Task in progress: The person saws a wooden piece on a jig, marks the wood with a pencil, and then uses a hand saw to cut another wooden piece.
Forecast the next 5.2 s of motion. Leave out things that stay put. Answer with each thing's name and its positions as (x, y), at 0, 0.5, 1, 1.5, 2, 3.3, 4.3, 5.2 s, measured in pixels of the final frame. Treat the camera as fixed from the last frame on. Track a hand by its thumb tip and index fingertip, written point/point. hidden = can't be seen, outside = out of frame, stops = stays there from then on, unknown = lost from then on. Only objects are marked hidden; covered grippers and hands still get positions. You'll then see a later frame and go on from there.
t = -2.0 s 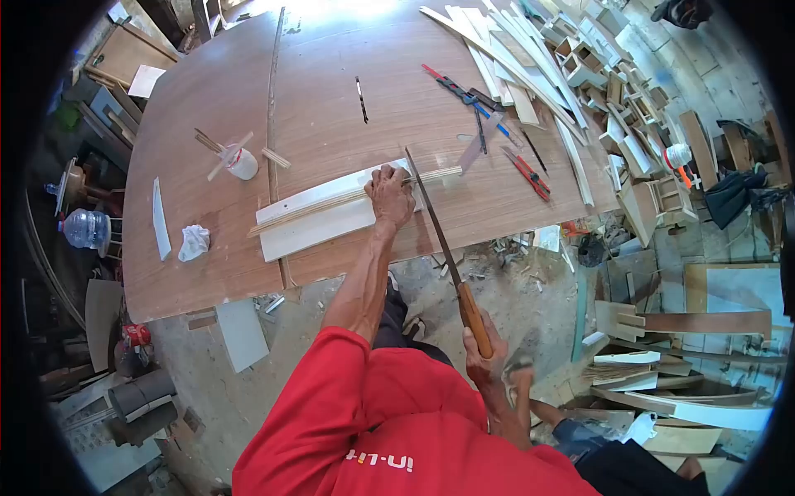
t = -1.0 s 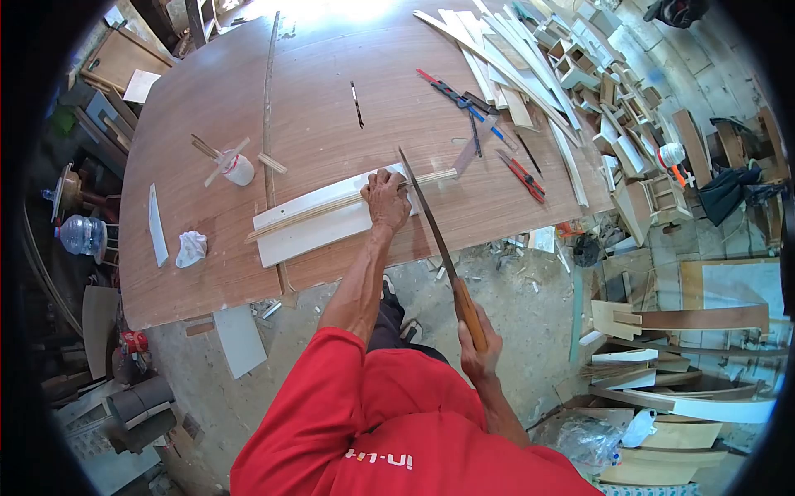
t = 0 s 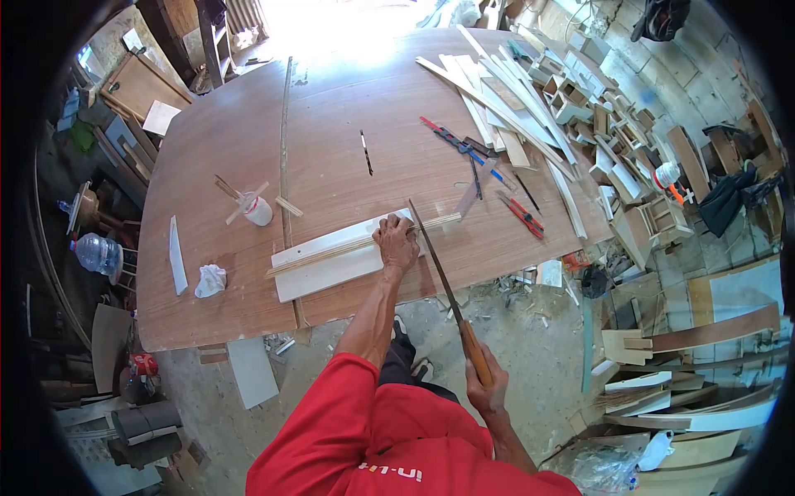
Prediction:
hand saw with wooden handle: (452, 301) (451, 296) (446, 282) (448, 290) (451, 297) (453, 309) (443, 280) (445, 282)
right hand: (469, 362)/(477, 341) (466, 357)/(474, 332) (463, 343)/(471, 319) (467, 356)/(473, 331) (471, 361)/(479, 335) (468, 368)/(476, 343) (463, 345)/(469, 319) (463, 341)/(470, 315)

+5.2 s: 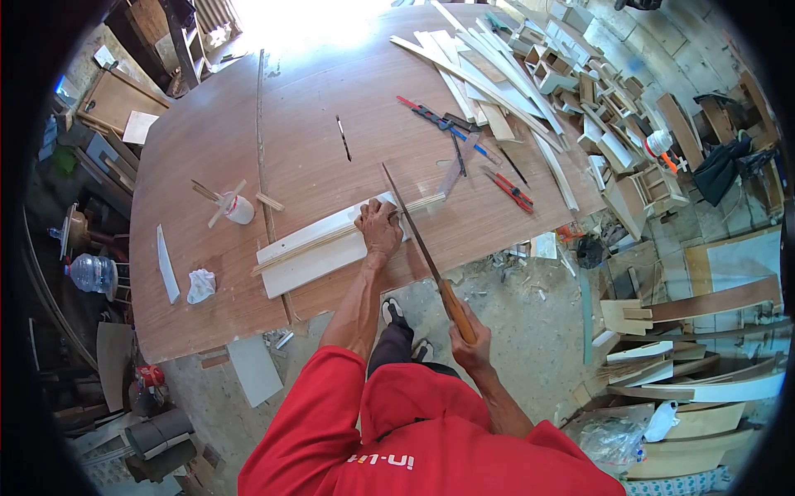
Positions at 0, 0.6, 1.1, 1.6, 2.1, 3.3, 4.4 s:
hand saw with wooden handle: (432, 265) (442, 292) (430, 265) (428, 261) (436, 276) (440, 281) (429, 261)
right hand: (455, 326)/(460, 298) (462, 353)/(468, 327) (454, 330)/(459, 305) (449, 323)/(455, 293) (459, 340)/(463, 314) (458, 342)/(465, 314) (449, 322)/(456, 294)

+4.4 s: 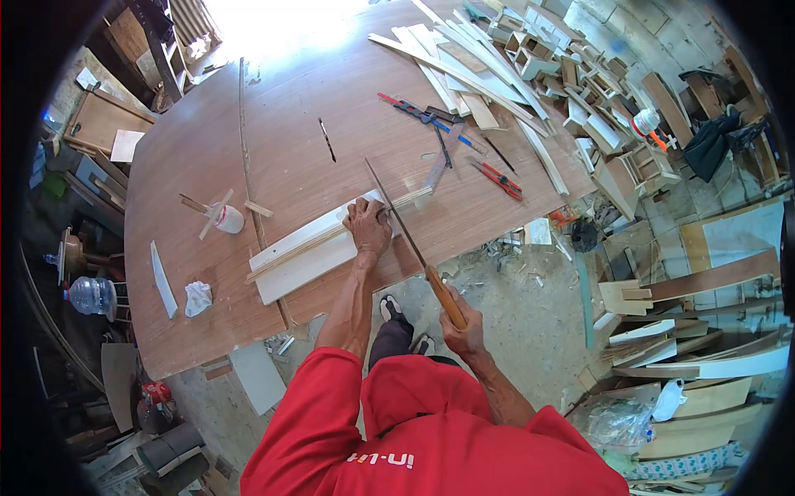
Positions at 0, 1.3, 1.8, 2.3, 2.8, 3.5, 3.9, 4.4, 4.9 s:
hand saw with wooden handle: (420, 255) (427, 272) (414, 249) (424, 269) (433, 286) (431, 281) (432, 286) (433, 273) (450, 254)
right hand: (445, 316)/(449, 287) (446, 328)/(454, 299) (438, 307)/(441, 280) (449, 329)/(454, 301) (455, 344)/(459, 317) (454, 344)/(460, 315) (456, 348)/(459, 320) (456, 333)/(462, 308) (468, 317)/(476, 293)

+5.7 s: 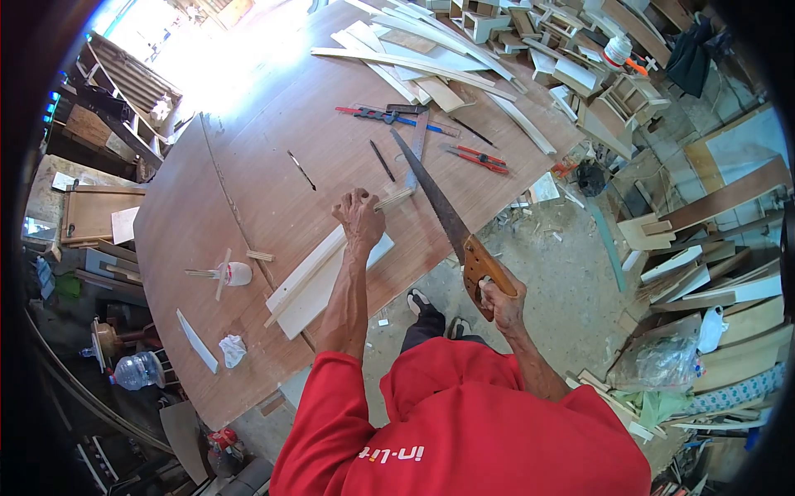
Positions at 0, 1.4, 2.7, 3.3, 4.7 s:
hand saw with wooden handle: (456, 231) (409, 204) (383, 197) stops
bundle of short wooden strips: (390, 200) (325, 189) (326, 205) (348, 212) (361, 210)
left hand: (379, 214)/(374, 197) (346, 190)/(340, 188) (344, 210)/(337, 196) (362, 227)/(355, 216) (369, 238)/(360, 228)
right hand: (483, 283)/(487, 258) (446, 249)/(444, 236) (421, 216)/(433, 216) (462, 168)/(472, 154) (492, 138)/(495, 126)

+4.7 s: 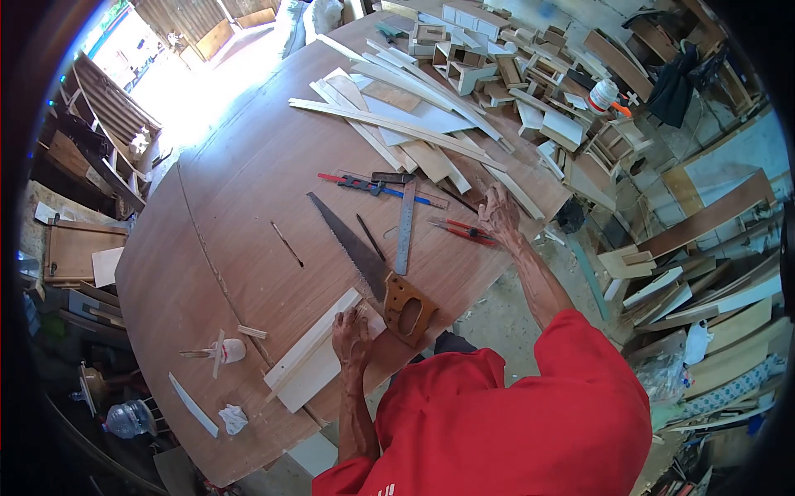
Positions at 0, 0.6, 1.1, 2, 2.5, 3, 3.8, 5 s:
bundle of short wooden strips: (358, 306) (356, 322) (351, 329) (351, 333) (352, 332) (350, 346) (359, 352) (246, 323)
red utility knife: (466, 232) (465, 241) (395, 325) (376, 332) (381, 336) (383, 324) (379, 309) (433, 254)
left hand: (364, 321)/(354, 310) (361, 325)/(355, 318) (360, 330)/(352, 321) (360, 330)/(354, 327) (358, 330)/(352, 327) (350, 335)/(357, 338) (362, 334)/(371, 346) (254, 323)/(247, 319)
right hand: (481, 208)/(484, 195) (468, 257)/(481, 244) (399, 337)/(404, 330) (385, 345)/(394, 337) (390, 352)/(399, 346) (377, 340)/(379, 335) (365, 324)/(374, 334) (437, 258)/(440, 256)

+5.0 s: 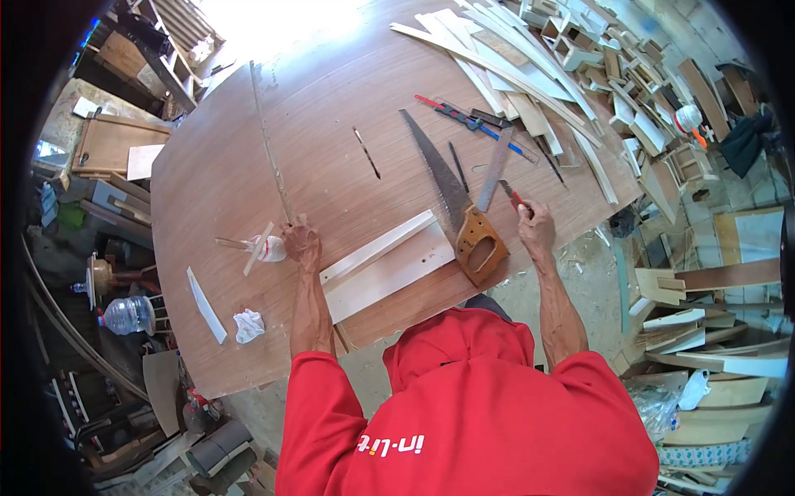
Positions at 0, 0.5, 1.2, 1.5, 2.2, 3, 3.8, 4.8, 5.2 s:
bundle of long thin wooden strips: (376, 253) (376, 253) (367, 265) (367, 272) (374, 274) (384, 262) stops
bundle of short wooden strips: (302, 221) (305, 209) (314, 222) (314, 222) (314, 222) (306, 208) (306, 204) (427, 234) (435, 243)
bundle of short wooden strips: (289, 228) (295, 215) (307, 228) (307, 228) (307, 228) (302, 212) (302, 204) (421, 234) (428, 243)
left hand: (306, 225)/(299, 220) (313, 216)/(304, 203) (405, 238)/(406, 233) (414, 240)/(413, 234) (426, 245)/(424, 237) (321, 222)/(302, 211) (312, 207)/(299, 210) (425, 223)/(429, 229) (432, 230)/(433, 233)
right hand: (521, 204)/(522, 204) (529, 200)/(535, 194) (470, 233)/(472, 217) (436, 225)/(437, 213) (456, 221)/(455, 228) (501, 231)/(499, 233) (503, 234)/(504, 233) (422, 272)/(434, 193) (428, 277)/(444, 197)

